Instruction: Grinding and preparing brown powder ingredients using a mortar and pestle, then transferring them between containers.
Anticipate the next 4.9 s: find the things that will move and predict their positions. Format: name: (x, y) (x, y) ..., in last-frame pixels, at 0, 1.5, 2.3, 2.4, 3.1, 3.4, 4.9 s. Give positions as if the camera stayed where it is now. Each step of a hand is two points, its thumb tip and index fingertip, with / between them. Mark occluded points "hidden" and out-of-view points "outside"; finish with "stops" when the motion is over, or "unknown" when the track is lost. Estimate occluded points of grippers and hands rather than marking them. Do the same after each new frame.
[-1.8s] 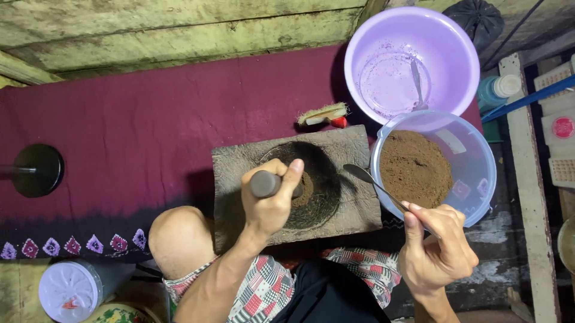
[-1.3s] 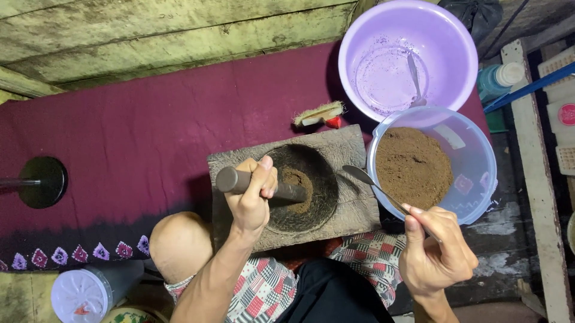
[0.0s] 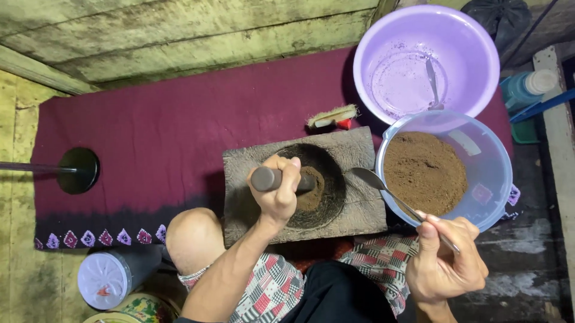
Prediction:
dark cylindrical pestle: (274, 179) (286, 204) (291, 186) (278, 178) (279, 181) (279, 184) (254, 191)
metal spoon: (398, 203) (440, 197) (442, 200) (441, 200) (445, 202) (450, 203) (455, 190)
left hand: (296, 163)/(293, 186) (310, 181)/(300, 206) (312, 167)/(308, 188) (302, 159)/(300, 181) (299, 159)/(294, 180) (301, 165)/(292, 189) (269, 173)/(271, 193)
right hand: (425, 223)/(431, 220) (461, 201)/(466, 200) (462, 204)/(465, 203) (462, 204)/(464, 203) (466, 201)/(466, 201) (475, 201)/(472, 201) (510, 187)/(507, 185)

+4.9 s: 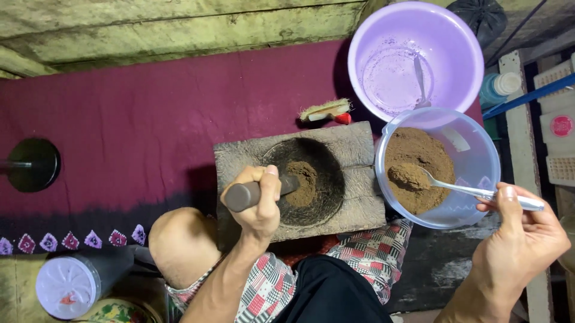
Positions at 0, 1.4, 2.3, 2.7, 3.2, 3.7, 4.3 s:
dark cylindrical pestle: (256, 192) (236, 213) (250, 220) (260, 219) (283, 206) (304, 190) (299, 189)
metal spoon: (460, 188) (335, 182) (452, 183) (438, 176) (448, 180) stops
left hand: (273, 172)/(275, 194) (252, 192)/(252, 216) (274, 195)/(268, 221) (285, 197)/(278, 222) (313, 196)/(304, 202) (292, 231)/(297, 141) (296, 203)/(315, 165)
right hand: (505, 185)/(501, 183) (345, 184)/(348, 182) (477, 185)/(478, 183) (454, 176)/(452, 175) (300, 219)/(305, 188) (294, 207)/(286, 182) (313, 190)/(281, 190)

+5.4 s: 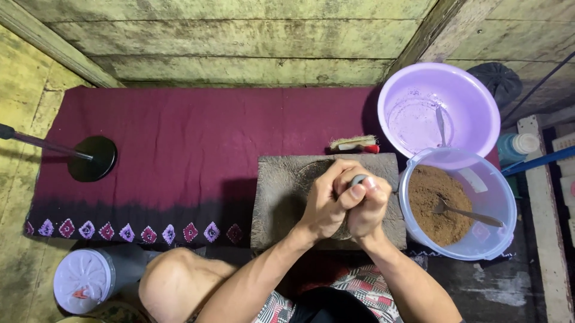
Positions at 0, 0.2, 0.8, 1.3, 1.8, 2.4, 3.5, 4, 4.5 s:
dark cylindrical pestle: (356, 182) (362, 164) (363, 167) (360, 178) (348, 186) (355, 198) (350, 182) (366, 189) (343, 172)
left hand: (359, 186)/(367, 171) (368, 165)/(374, 153) (371, 171)/(378, 155) (370, 183)/(373, 161) (355, 195)/(357, 170) (363, 209)/(361, 175) (359, 192)/(363, 167) (381, 200)/(379, 159) (343, 175)/(352, 163)
right hand: (366, 178)/(338, 192) (373, 162)/(343, 174) (373, 164)/(344, 176) (366, 174)/(339, 189) (352, 183)/(331, 198) (361, 195)/(338, 210) (358, 185)/(333, 198) (378, 194)/(347, 204) (350, 165)/(322, 178)

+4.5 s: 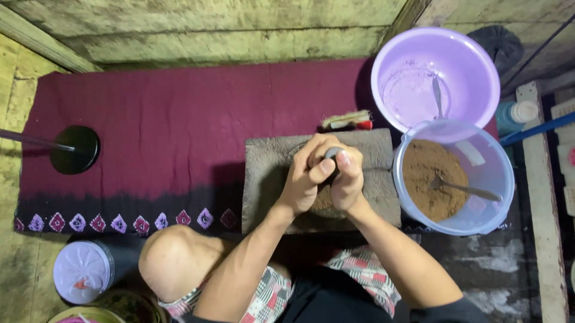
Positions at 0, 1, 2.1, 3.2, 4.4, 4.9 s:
dark cylindrical pestle: (331, 160) (399, 153) (353, 183) (344, 156) (340, 182) (386, 238)
left hand: (331, 163)/(341, 149) (404, 162)/(402, 124) (357, 192)/(362, 160) (340, 161)/(350, 150) (344, 190)/(351, 160) (390, 249)/(393, 192)
right hand: (338, 153)/(309, 167) (415, 147)/(368, 156) (365, 174)/(331, 184) (348, 159)/(328, 176) (337, 183)/(318, 190) (396, 240)/(354, 238)

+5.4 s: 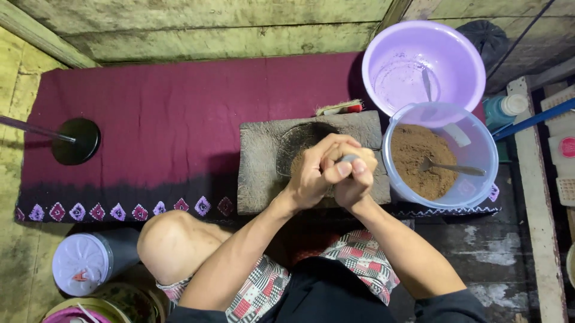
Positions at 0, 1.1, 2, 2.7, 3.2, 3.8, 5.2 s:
dark cylindrical pestle: (347, 161) (347, 143) (298, 131) (287, 125) (267, 138) (336, 148) (321, 158)
left hand: (350, 168)/(359, 145) (358, 122)/(366, 122) (293, 106)/(313, 107) (282, 122)/(302, 107) (259, 137)/(283, 141) (328, 150)/(336, 133) (310, 155)/(317, 134)
right hand: (339, 163)/(325, 177) (355, 119)/(336, 117) (307, 103)/(293, 128) (279, 126)/(276, 114) (256, 128)/(254, 147) (319, 155)/(313, 166) (312, 165)/(299, 160)

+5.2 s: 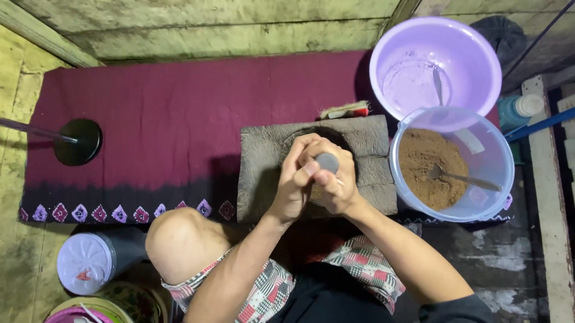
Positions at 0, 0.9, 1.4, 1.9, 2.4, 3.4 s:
dark cylindrical pestle: (325, 163) (334, 196) (360, 159) (391, 175) (371, 162) (412, 136)
left hand: (314, 161)/(322, 136) (334, 208)/(346, 174) (353, 159)/(358, 143) (382, 183)/(388, 147) (361, 166)/(359, 137) (404, 146)/(413, 120)
right hand: (316, 172)/(302, 164) (332, 201)/(318, 206) (360, 160)/(334, 167) (362, 182)/(390, 188) (374, 169)/(346, 174) (408, 150)/(386, 162)

